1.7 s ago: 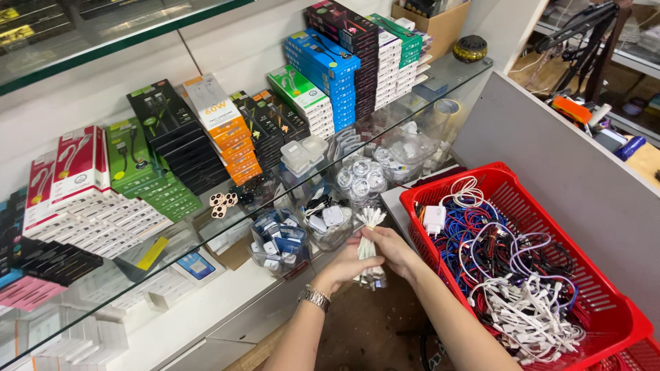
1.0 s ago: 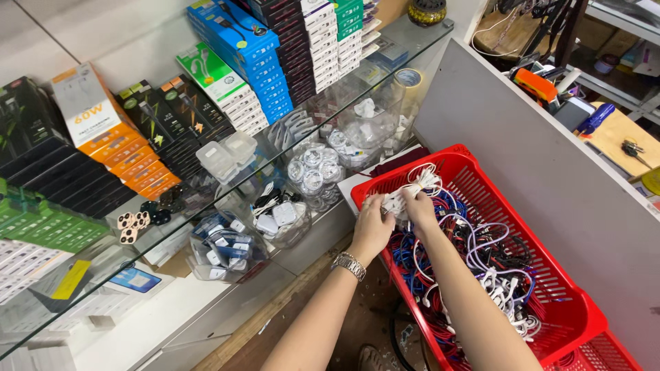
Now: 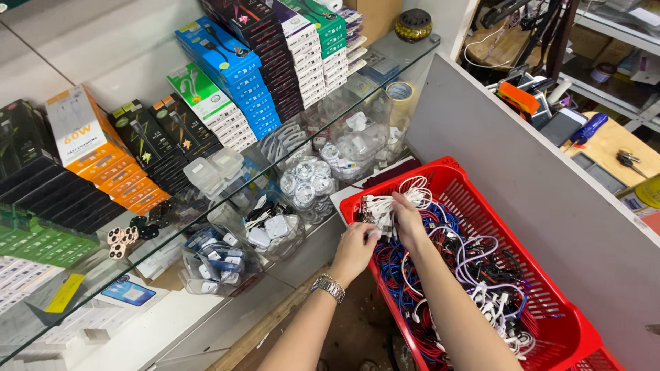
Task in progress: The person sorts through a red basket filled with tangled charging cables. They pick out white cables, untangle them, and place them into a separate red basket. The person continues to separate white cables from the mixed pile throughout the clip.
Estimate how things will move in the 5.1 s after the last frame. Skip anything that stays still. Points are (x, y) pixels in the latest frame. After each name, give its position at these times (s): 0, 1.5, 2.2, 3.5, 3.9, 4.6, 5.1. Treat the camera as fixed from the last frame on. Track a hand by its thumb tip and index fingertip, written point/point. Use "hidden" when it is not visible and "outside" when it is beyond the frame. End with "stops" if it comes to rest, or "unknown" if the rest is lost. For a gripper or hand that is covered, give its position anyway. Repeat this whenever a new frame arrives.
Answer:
bundle of short white cables: (381, 210) outside outside stops
bundle of short white cables: hidden hidden hidden (386, 250) (366, 253) (408, 253) (367, 261)
left hand: (375, 234)/(372, 228) outside (446, 285)/(445, 283) (391, 250)/(402, 252) (365, 237)/(375, 235) (403, 247)/(416, 245) (364, 248)/(379, 246)
right hand: (393, 200)/(390, 190) outside (490, 325)/(490, 320) (442, 259)/(435, 263) (466, 269)/(460, 273) (414, 266)/(411, 270) (376, 263)/(371, 276)

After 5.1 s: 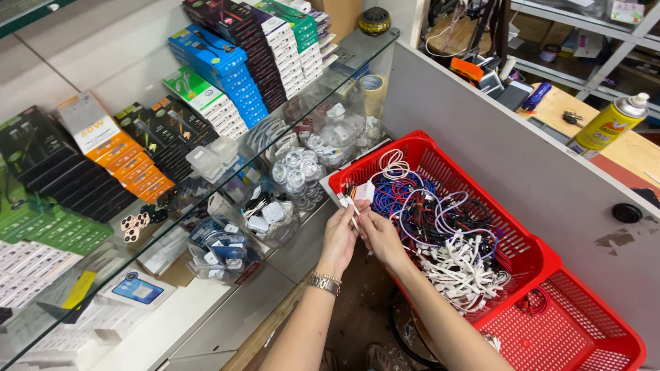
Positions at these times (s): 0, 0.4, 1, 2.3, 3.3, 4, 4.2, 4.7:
bundle of short white cables: (354, 216) (326, 220) (317, 234) (355, 248) (308, 248) (382, 255) (379, 252) (346, 237)
left hand: (350, 205)/(363, 203) (323, 210)/(334, 202) (285, 252)/(287, 226) (356, 226)/(367, 229) (285, 224)/(292, 227) (383, 232)/(396, 234) (380, 230)/(392, 234) (341, 222)/(357, 222)
right hand: (362, 217)/(359, 229) (371, 214)/(363, 224) (320, 222)/(312, 228) (396, 208)/(401, 212) (370, 225)/(372, 229) (444, 235)/(455, 236) (436, 226)/(447, 234) (357, 229)/(353, 220)

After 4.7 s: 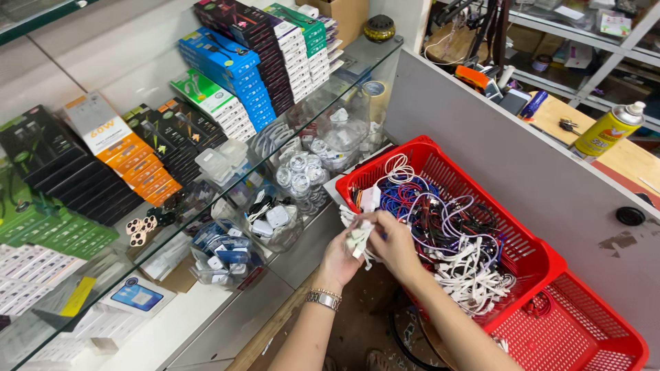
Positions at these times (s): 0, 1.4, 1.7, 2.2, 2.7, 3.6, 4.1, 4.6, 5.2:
bundle of short white cables: (359, 237) (341, 241) (336, 236) (324, 237) (332, 234) (344, 235) (334, 234) (344, 248) (336, 250)
left hand: (353, 223)/(368, 223) (337, 218)/(353, 214) (330, 217)/(344, 212) (316, 219)/(334, 216) (322, 214)/(336, 215) (334, 219)/(354, 211) (322, 216)/(332, 218) (335, 223)/(344, 224) (322, 229)/(335, 228)
right hand: (372, 229)/(368, 221) (355, 221)/(356, 225) (358, 211)/(350, 216) (334, 237)/(332, 249) (393, 222)/(393, 224) (348, 235)/(351, 243) (389, 230)/(388, 233) (414, 229)/(419, 234) (345, 253)/(347, 249)

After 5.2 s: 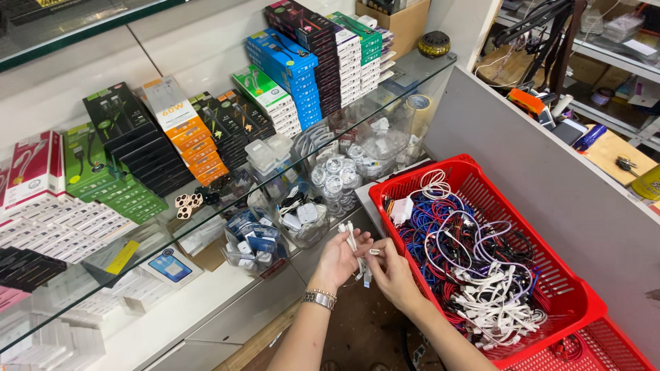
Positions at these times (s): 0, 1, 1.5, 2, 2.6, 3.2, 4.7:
bundle of short white cables: (357, 253) (356, 254) (355, 249) (343, 242) (362, 255) (378, 262) (372, 261)
left hand: (347, 230)/(358, 232) (352, 228)/(358, 232) (346, 230)/(355, 232) (333, 224)/(342, 228) (351, 226)/(358, 232) (370, 230)/(382, 238) (364, 232)/(378, 238)
right hand: (368, 255)/(370, 252) (457, 244)/(462, 243) (360, 241)/(361, 246) (358, 248)/(355, 243) (463, 266)/(467, 263) (394, 235)/(398, 237) (395, 244)/(385, 235)

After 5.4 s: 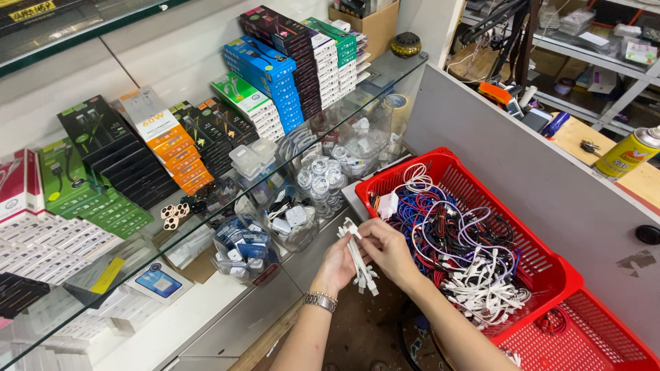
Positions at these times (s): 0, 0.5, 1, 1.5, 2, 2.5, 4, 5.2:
bundle of short white cables: (357, 258) (330, 247) (373, 251) (390, 254) (397, 254) (395, 250) (407, 254) (398, 240)
left hand: (347, 231)/(365, 233) (313, 226)/(321, 231) (374, 219)/(381, 228) (387, 225)/(395, 240) (392, 227)/(411, 234) (388, 226)/(402, 235) (407, 225)/(420, 237) (388, 218)/(396, 227)
right hand: (362, 240)/(360, 238) (352, 268)/(353, 263) (460, 259)/(463, 260) (462, 254)/(464, 257) (426, 240)/(423, 239) (413, 252)/(415, 252) (482, 222)/(481, 228) (421, 250)/(420, 252)

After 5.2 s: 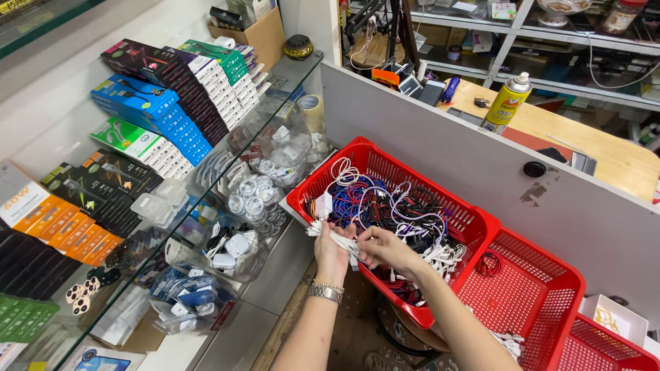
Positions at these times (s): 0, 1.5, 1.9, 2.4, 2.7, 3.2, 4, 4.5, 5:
bundle of short white cables: (339, 241) (332, 246) (335, 252) (343, 253) (339, 254) (321, 249) (339, 257) (323, 249) (342, 265)
left hand: (324, 222)/(335, 228) (310, 221)/(319, 227) (323, 223)/(331, 229) (343, 220)/(358, 226) (329, 225)/(341, 235) (296, 223)/(307, 230) (329, 222)/(342, 228) (316, 220)/(324, 225) (337, 233)/(350, 239)
right hand: (361, 244)/(361, 246) (366, 241)/(363, 242) (391, 219)/(390, 213) (342, 238)/(344, 228) (338, 240)/(343, 238) (385, 244)/(386, 243) (360, 221)/(356, 211) (359, 228)/(353, 223) (342, 241)/(339, 231)

